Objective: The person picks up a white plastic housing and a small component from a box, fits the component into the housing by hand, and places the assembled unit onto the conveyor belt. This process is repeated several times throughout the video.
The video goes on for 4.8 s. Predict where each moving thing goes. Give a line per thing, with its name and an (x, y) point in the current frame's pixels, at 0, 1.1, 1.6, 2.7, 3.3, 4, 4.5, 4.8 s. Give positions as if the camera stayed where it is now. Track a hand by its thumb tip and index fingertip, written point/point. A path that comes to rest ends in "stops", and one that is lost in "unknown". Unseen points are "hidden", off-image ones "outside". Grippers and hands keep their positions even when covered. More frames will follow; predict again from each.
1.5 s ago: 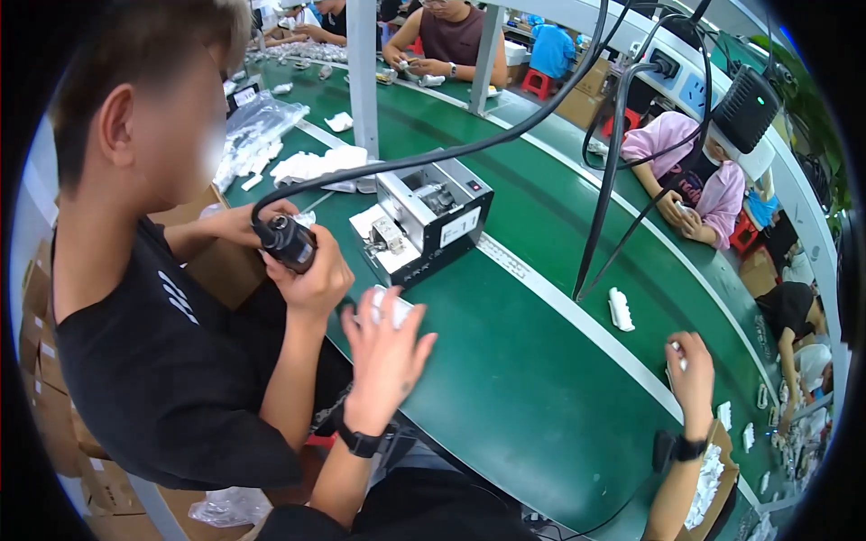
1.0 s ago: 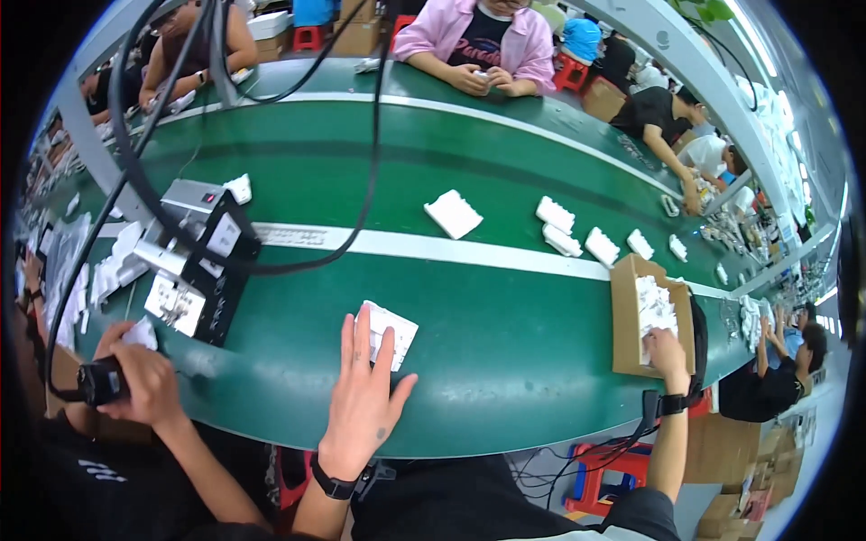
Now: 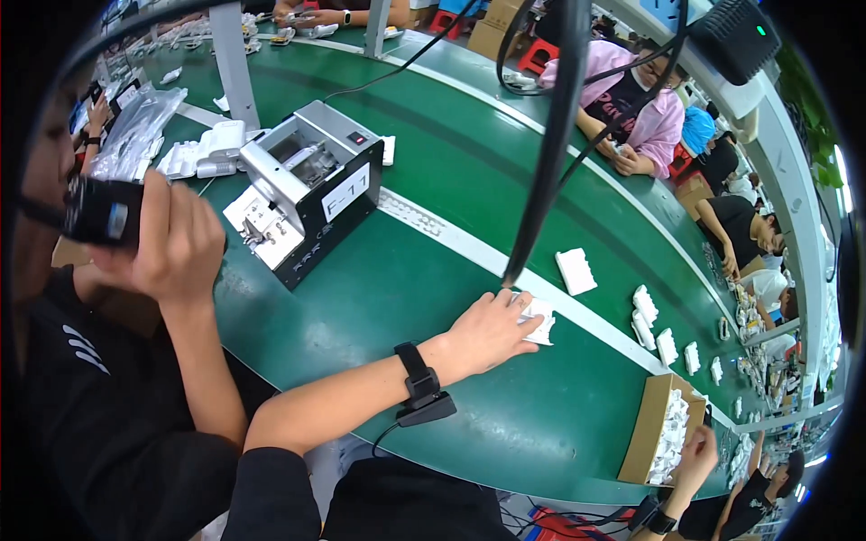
white plastic housing: (534, 319) (536, 317) (539, 315) (617, 300) (631, 313) stops
white plastic housing: (388, 149) (388, 149) (388, 149) (388, 149) (449, 183) (501, 285) stops
small white plastic component: hidden hidden hidden hidden hidden hidden (530, 299) (508, 293)
left hand: (528, 346)/(538, 316) (513, 344)/(517, 316) (515, 342)/(518, 314) (474, 249)/(490, 222) (434, 196)/(430, 175) (495, 303)/(494, 273) (497, 312)/(493, 282) (495, 314)/(492, 285)
right hand: (694, 435)/(695, 429) (556, 314)/(557, 305) (538, 323)/(538, 317) (580, 289)/(584, 275) (655, 437)/(659, 431) (627, 386)/(626, 381) (540, 306)/(537, 298) (516, 289)/(515, 283)

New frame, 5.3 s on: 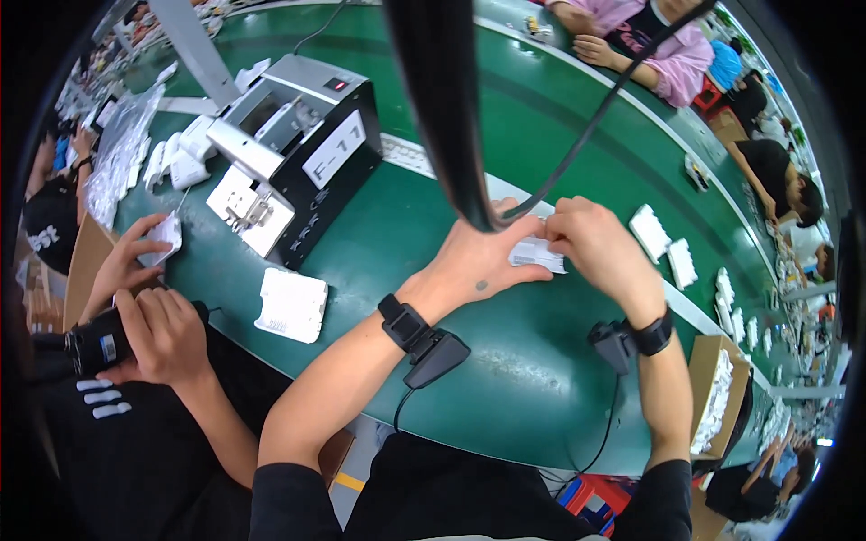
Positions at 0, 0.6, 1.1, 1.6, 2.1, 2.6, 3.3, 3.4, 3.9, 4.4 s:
white plastic housing: (537, 248) (508, 228) (672, 234) stops
white plastic housing: (292, 304) (292, 304) (295, 304) (469, 303) (511, 280) (557, 237) (587, 270) (587, 280) (578, 278) (577, 278)
small white plastic component: hidden hidden hidden hidden hidden hidden (619, 308) (622, 294) (588, 273) hidden
left hand: (544, 273)/(542, 234) (517, 256)/(518, 208) (325, 331)/(309, 303) (455, 339)/(466, 295) (483, 303)/(496, 275) (537, 257)/(552, 241) (574, 291)/(581, 259) (569, 300)/(580, 261) (568, 301)/(580, 265) (570, 311)/(571, 284)
right hand: (558, 248)/(560, 241) (536, 231)/(533, 222) (693, 267)/(699, 259) (695, 406)/(699, 403) (696, 396)/(701, 396) (703, 397)/(706, 398) (626, 319)/(633, 308) (627, 303)/(633, 287) (589, 283)/(596, 279) (592, 287)/(602, 281)

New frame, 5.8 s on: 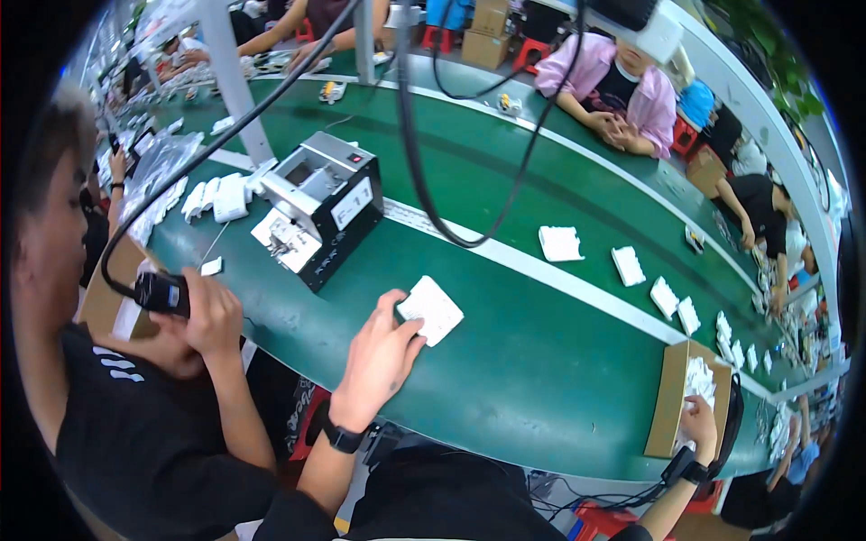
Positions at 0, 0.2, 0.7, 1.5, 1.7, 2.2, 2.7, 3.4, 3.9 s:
white plastic housing: (430, 310) (480, 309) (529, 296) (513, 275) (510, 265) (516, 266) (514, 268) (514, 274) (555, 242)
small white plastic component: hidden hidden (651, 358) (547, 314) (531, 312) (544, 286) (527, 299) hidden hidden
left hand: (422, 346)/(417, 329) (464, 321)/(454, 314) (512, 312)/(511, 289) (515, 317)/(516, 285) (512, 314)/(518, 275) (510, 313)/(519, 281) (515, 315)/(519, 291) (505, 295)/(512, 272) (415, 201)/(414, 178)
right hand: (683, 413)/(687, 403) (690, 413)/(693, 409) (654, 364)/(657, 359) (548, 317)/(539, 304) (538, 318)/(543, 310) (550, 291)/(555, 285) (529, 304)/(536, 299) (535, 297)/(542, 291) (698, 367)/(701, 363)

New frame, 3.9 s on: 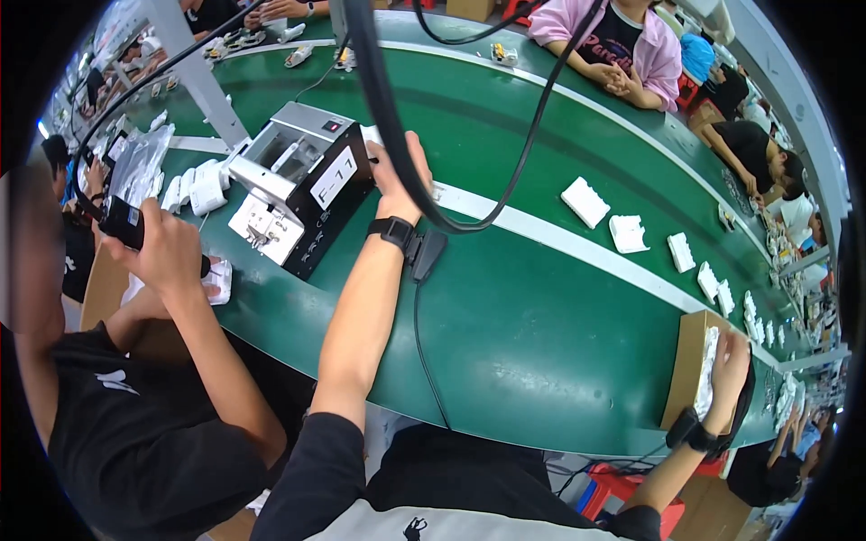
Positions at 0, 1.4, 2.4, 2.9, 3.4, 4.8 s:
white plastic housing: (372, 138) (482, 242) (484, 248) (492, 256) (510, 253) (511, 257)
small white plastic component: hidden (641, 297) (564, 260) (566, 261) (531, 251) hidden
left hand: (406, 163)/(402, 138) (492, 220)/(503, 207) (499, 233)/(509, 221) (521, 268)/(511, 244) (520, 279)/(517, 246) (518, 262)/(512, 257)
right hand: (717, 336)/(720, 332) (643, 306)/(652, 297) (567, 257)/(573, 259) (574, 258)/(577, 258) (529, 255)/(537, 251) (535, 266)/(543, 259)

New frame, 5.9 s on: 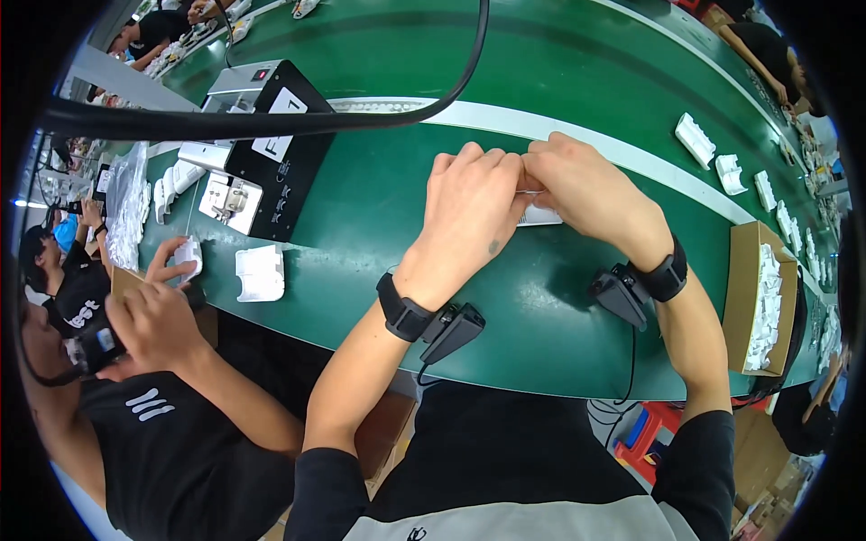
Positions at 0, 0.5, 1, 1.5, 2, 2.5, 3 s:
white plastic housing: (539, 208) (552, 117) (535, 102) stops
white plastic housing: (260, 273) (260, 273) (265, 271) (368, 230) (453, 238) (465, 251) (460, 249)
small white plastic component: hidden hidden hidden hidden (579, 230) (542, 237) (521, 205)
left hand: (518, 198)/(513, 190) (390, 242)/(386, 231) (300, 289)/(264, 265) (407, 275)/(377, 231) (458, 276)/(437, 216) (468, 291)/(458, 232) (471, 292)/(457, 231)
right hand: (534, 202)/(532, 190) (586, 124)/(594, 116) (772, 281)/(773, 273) (788, 288)/(790, 288) (598, 236)/(583, 230) (567, 232)/(556, 228) (533, 212)/(532, 202)

